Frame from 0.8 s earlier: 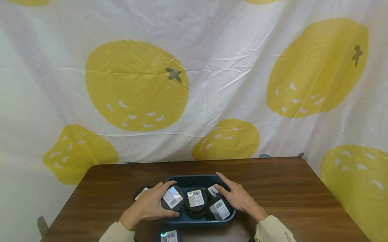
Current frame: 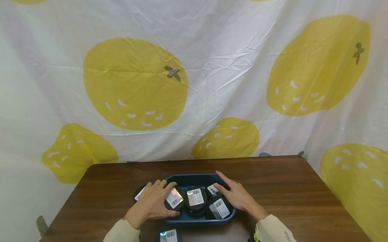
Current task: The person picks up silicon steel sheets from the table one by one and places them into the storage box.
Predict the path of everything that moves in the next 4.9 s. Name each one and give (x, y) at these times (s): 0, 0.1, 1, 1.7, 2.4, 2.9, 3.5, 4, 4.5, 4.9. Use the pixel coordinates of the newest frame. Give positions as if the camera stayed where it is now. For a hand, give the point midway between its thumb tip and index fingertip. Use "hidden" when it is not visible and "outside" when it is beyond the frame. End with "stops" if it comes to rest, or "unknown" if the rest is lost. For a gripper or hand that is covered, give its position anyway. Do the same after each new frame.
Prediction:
black round disc with barcode label: (173, 198) (173, 198) (173, 198) (183, 196) (191, 197) stops
left hand: (182, 193) (181, 193) (183, 192) (193, 191) (200, 192) (197, 191) (184, 190) (172, 196) (159, 212) (157, 223)

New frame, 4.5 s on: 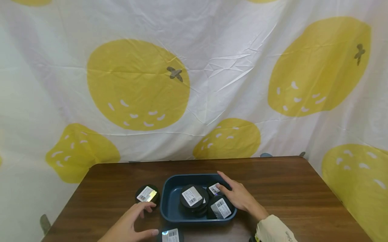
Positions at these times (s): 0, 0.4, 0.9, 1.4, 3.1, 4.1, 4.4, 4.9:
left hand: (161, 211) (160, 222) (163, 226) (168, 228) (180, 233) stops

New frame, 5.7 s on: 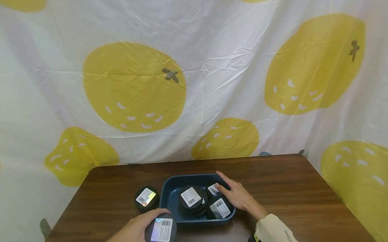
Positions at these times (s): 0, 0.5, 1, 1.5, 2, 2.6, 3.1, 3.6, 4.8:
black round disc with barcode label: (161, 230) (160, 218) (161, 211) (162, 206) (164, 204) (169, 200) (173, 200) stops
left hand: (172, 221) (170, 212) (172, 206) (172, 201) (174, 200) (177, 196) (180, 195) (179, 195) (182, 197)

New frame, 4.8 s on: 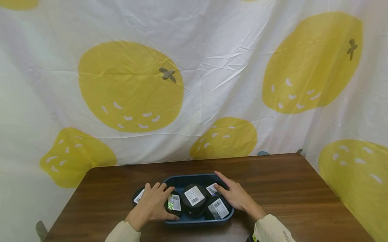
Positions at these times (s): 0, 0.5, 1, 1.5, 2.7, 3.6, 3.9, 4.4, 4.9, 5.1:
left hand: (180, 198) (181, 196) (173, 188) (163, 188) (147, 191) (149, 192) (151, 192) stops

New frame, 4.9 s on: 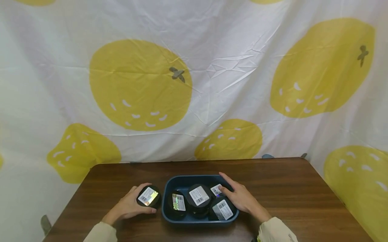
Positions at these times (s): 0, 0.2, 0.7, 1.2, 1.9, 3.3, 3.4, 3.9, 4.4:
black round disc with barcode label: (148, 196) (148, 196) (148, 196) (145, 194) (139, 190) (142, 184) (143, 184) (148, 181) (154, 181)
left hand: (158, 192) (157, 193) (158, 193) (156, 190) (150, 185) (153, 180) (154, 180) (159, 179) (164, 178)

